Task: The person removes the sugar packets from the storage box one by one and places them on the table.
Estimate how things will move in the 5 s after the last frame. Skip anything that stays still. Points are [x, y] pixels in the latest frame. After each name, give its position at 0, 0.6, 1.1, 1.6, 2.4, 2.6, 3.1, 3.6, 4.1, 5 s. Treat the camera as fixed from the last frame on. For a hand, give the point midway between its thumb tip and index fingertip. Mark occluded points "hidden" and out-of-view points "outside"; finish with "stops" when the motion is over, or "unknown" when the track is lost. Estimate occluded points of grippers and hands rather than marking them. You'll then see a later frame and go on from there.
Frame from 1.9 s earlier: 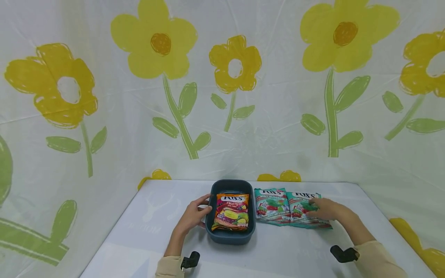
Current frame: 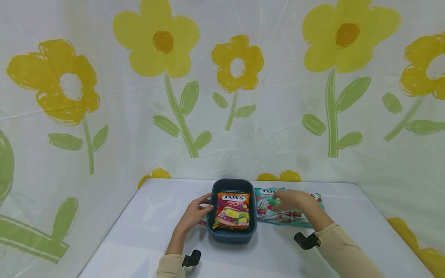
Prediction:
right hand: [272, 207] [262, 203] [251, 201] [237, 198] [230, 207] [228, 209] [228, 207] [230, 207] [231, 205] [229, 195]

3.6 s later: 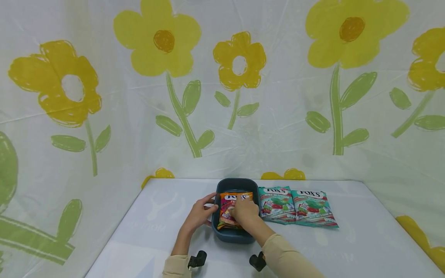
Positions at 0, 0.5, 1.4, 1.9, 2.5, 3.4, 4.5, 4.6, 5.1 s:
orange Fox's Fruits candy packet: [235, 211] [235, 210] [233, 208] [231, 206] [228, 206] [232, 205] [233, 201] [233, 201] [237, 200]
right hand: [233, 206] [235, 204] [233, 195] [227, 194] [225, 193] [233, 195] [236, 189] [237, 189] [242, 189]

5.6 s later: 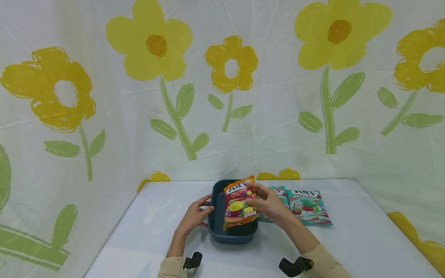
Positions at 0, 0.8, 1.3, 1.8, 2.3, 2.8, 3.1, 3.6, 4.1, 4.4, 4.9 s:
orange Fox's Fruits candy packet: [240, 202] [254, 204] [259, 205] [264, 208] [269, 208] [275, 215] [278, 219] [279, 226] [278, 231] [276, 233] [276, 235]
right hand: [245, 191] [260, 193] [265, 195] [271, 198] [279, 198] [285, 203] [288, 208] [288, 215] [287, 217] [285, 220] [282, 222]

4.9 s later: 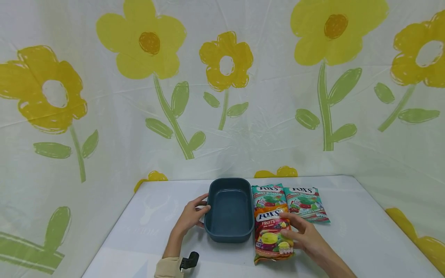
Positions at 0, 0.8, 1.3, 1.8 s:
right hand: [280, 221] [280, 227] [282, 231] [284, 233]

